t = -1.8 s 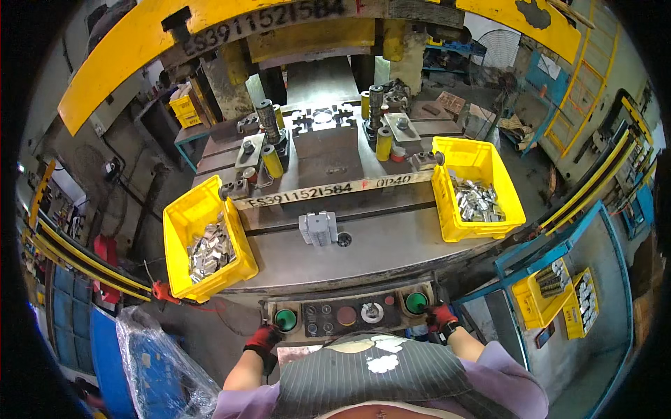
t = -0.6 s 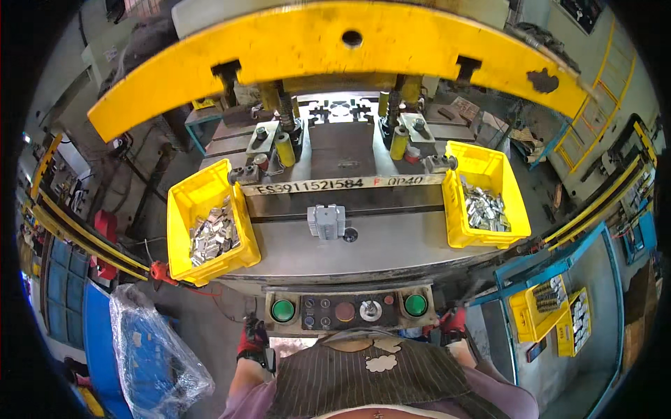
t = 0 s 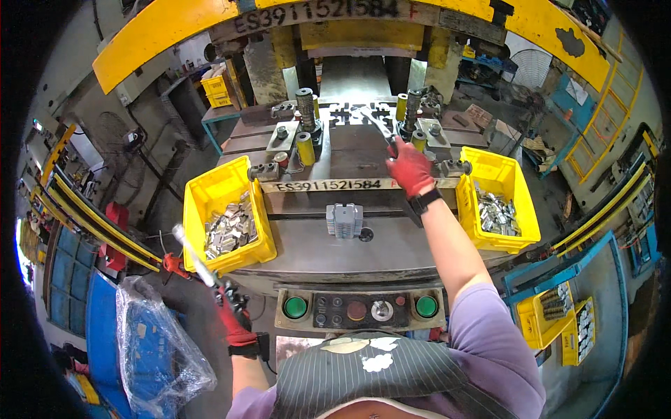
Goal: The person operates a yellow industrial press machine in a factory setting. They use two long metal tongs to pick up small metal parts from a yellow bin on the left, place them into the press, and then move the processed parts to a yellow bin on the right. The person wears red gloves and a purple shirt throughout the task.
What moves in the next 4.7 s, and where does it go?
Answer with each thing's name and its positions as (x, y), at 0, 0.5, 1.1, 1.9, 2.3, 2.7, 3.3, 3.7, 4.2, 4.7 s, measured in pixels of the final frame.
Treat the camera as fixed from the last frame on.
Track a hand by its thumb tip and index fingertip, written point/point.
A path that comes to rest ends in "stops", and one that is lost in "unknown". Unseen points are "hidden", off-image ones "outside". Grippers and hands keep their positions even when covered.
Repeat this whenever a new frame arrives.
long metal tongs: (201, 267) (342, 135) (339, 128) (225, 259) (250, 253) (251, 252) (250, 248) (185, 287) (271, 297) (271, 299)
long metal tongs: (383, 130) (426, 155) (514, 248) (442, 222) (379, 229) (386, 127) (370, 133) (445, 199) (444, 303) (445, 297)
flat notched metal blank: hidden hidden hidden (349, 216) (347, 194) (363, 116) stops
small stamped metal bracket: (347, 113) (358, 109) (364, 85) hidden hidden hidden hidden hidden hidden hidden
small stamped metal bracket: (362, 112) (412, 114) (521, 211) hidden hidden hidden hidden hidden hidden hidden
left hand: (219, 288)/(223, 283) (337, 159)/(339, 153) (326, 160)/(332, 157) (236, 286)/(240, 284) (261, 287)/(262, 286) (262, 284)/(262, 283) (261, 284)/(265, 280) (209, 299)/(212, 296) (284, 315)/(284, 316) (288, 309)/(288, 313)
right hand: (391, 160)/(396, 141) (427, 198)/(433, 183) (497, 277)/(510, 268) (443, 271)/(453, 255) (394, 269)/(403, 244) (395, 154)/(401, 143) (378, 137)/(373, 145) (432, 225)/(434, 215) (435, 323)/(432, 315) (431, 310)/(433, 313)

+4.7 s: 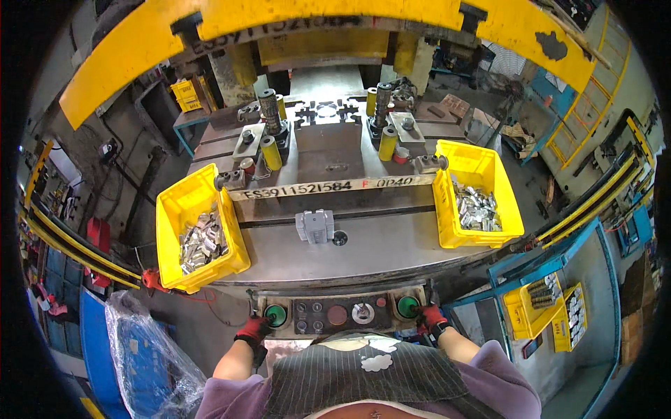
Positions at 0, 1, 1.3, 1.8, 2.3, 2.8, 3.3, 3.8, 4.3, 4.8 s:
long metal tongs: (254, 306) (179, 326) (186, 269) (312, 131) (296, 124) (197, 223) (186, 256) (225, 249) (225, 260) (223, 259)
long metal tongs: (429, 293) (484, 198) (352, 129) (398, 151) (502, 220) (490, 237) (368, 230) (361, 169) (362, 115) (339, 123)
flat notched metal blank: (316, 223) (316, 223) (316, 223) (316, 223) (316, 223) (316, 223) (316, 223) (324, 129) (325, 110) (324, 108)
small stamped metal bracket: hidden hidden (317, 112) (323, 107) (316, 87) (190, 179) hidden hidden hidden hidden
small stamped metal bracket: hidden hidden (331, 110) (382, 103) (493, 175) hidden hidden hidden hidden hidden
left hand: (271, 315)/(272, 318) (198, 327)/(201, 321) (209, 294)/(216, 291) (306, 151)/(306, 144) (291, 154)/(299, 154) (213, 270)/(217, 265) (204, 289)/(206, 282) (238, 283)/(242, 284) (235, 292)/(239, 292) (238, 293)/(239, 291)
right hand: (416, 307)/(417, 310) (460, 230)/(469, 218) (365, 164)/(371, 142) (401, 191)/(407, 174) (487, 261)/(501, 249) (475, 268)/(486, 258) (388, 279)/(393, 257) (376, 213)/(385, 185) (373, 136)/(378, 128) (335, 158)/(352, 135)

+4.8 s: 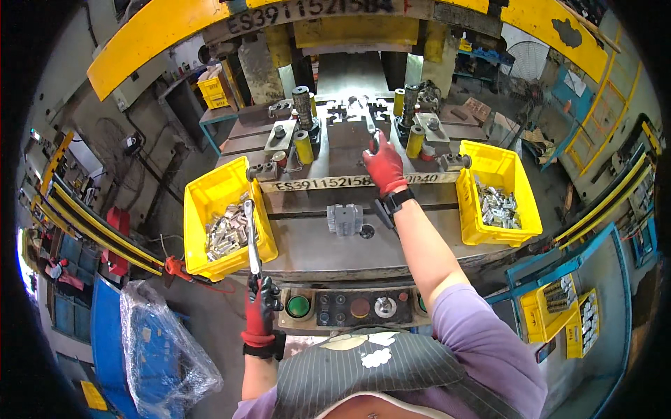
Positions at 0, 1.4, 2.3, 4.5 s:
long metal tongs: (253, 246) (220, 316) (278, 294) (333, 103)
long metal tongs: (370, 120) (491, 290) (451, 291) (511, 213)
left hand: (265, 280)/(267, 278) (233, 317)/(236, 313) (295, 309)/(293, 312) (341, 129)/(344, 131)
right hand: (365, 153)/(382, 133) (464, 305)/(470, 300) (435, 304)/(438, 308) (501, 262)/(514, 247)

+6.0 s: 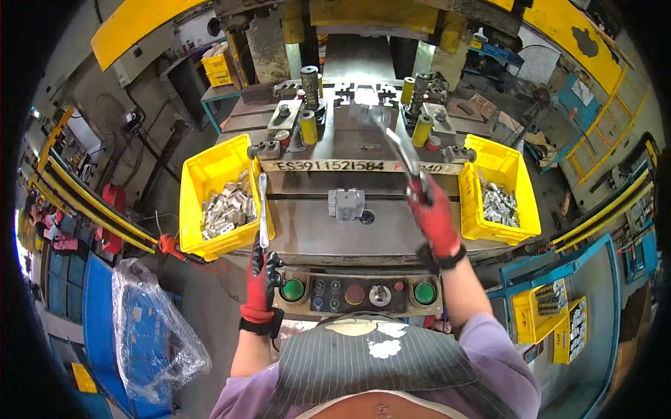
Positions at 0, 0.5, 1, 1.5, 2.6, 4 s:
long metal tongs: (263, 220) (266, 223) (244, 218) (215, 288) (275, 284) (231, 218)
long metal tongs: (401, 152) (391, 101) (389, 119) hidden (448, 288) (389, 97)
flat notched metal blank: (365, 114) (362, 94) (363, 93) (363, 93) (363, 93) hidden
left hand: (271, 258)/(264, 240) (272, 263)/(267, 246) (254, 261)/(253, 251) (235, 297)/(239, 295) (290, 293)/(286, 296) (250, 249)/(248, 239)
right hand: (409, 195)/(418, 172) (399, 119)/(400, 116) (392, 114)/(389, 118) (409, 247)/(413, 235) (427, 312)/(428, 294) (394, 126)/(403, 115)

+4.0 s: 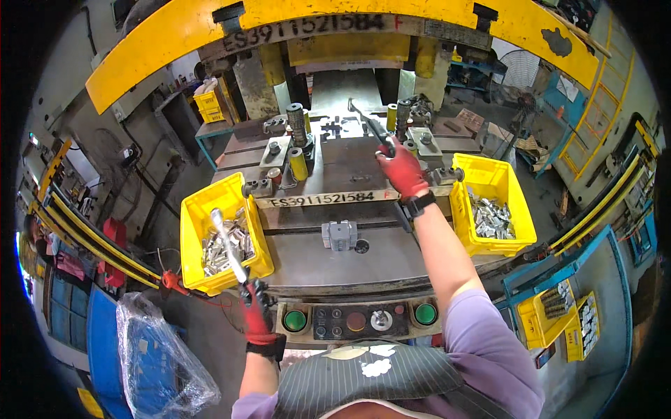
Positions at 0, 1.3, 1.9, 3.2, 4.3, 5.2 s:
long metal tongs: (231, 255) (248, 231) (220, 260) (249, 257) (271, 309) (274, 311)
long metal tongs: (372, 128) (503, 250) (399, 236) (355, 140) (443, 302) (445, 303)
flat notched metal blank: (340, 233) (340, 233) (340, 233) (345, 127) (347, 127) hidden
small stamped metal bracket: (343, 126) (249, 184) hidden hidden hidden hidden
left hand: (251, 284)/(248, 274) (257, 273)/(257, 263) (239, 291)/(242, 286) (268, 295)/(269, 293) (287, 324)/(285, 327) (288, 322)/(286, 324)
right hand: (380, 156)/(387, 144) (488, 278)/(496, 272) (414, 285)/(417, 266) (371, 144)/(364, 153) (432, 317)/(432, 318) (436, 316)/(435, 316)

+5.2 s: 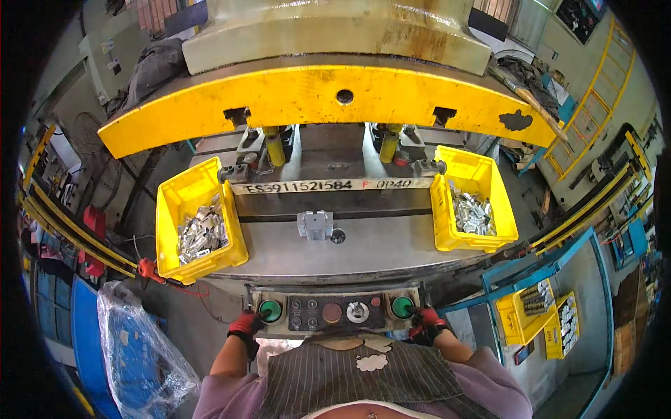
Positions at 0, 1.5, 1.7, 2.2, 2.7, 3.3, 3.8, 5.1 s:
long metal tongs: (250, 301) (320, 127) (313, 112) (210, 208) (188, 255) (231, 243) (216, 258) (247, 299)
long metal tongs: (423, 296) (451, 230) (490, 236) (481, 244) (377, 225) (359, 146) (352, 120) (418, 298)
flat notched metal blank: (316, 222) (316, 222) (316, 222) (316, 222) (316, 222) (335, 118) (331, 112) (330, 111)
small stamped metal bracket: hidden (330, 110) (329, 84) (207, 159) hidden hidden hidden hidden
left hand: (263, 312)/(262, 314) (320, 142)/(324, 139) (304, 134)/(310, 132) (222, 257)/(223, 247) (204, 287)/(208, 282) (244, 283)/(240, 271) (231, 291)/(231, 284) (260, 311)/(261, 318)
right hand: (413, 309)/(412, 309) (442, 279)/(457, 263) (474, 284)/(489, 270) (464, 274)/(473, 269) (389, 278)/(393, 260) (371, 186)/(378, 165) (360, 138)/(366, 133) (408, 318)/(404, 313)

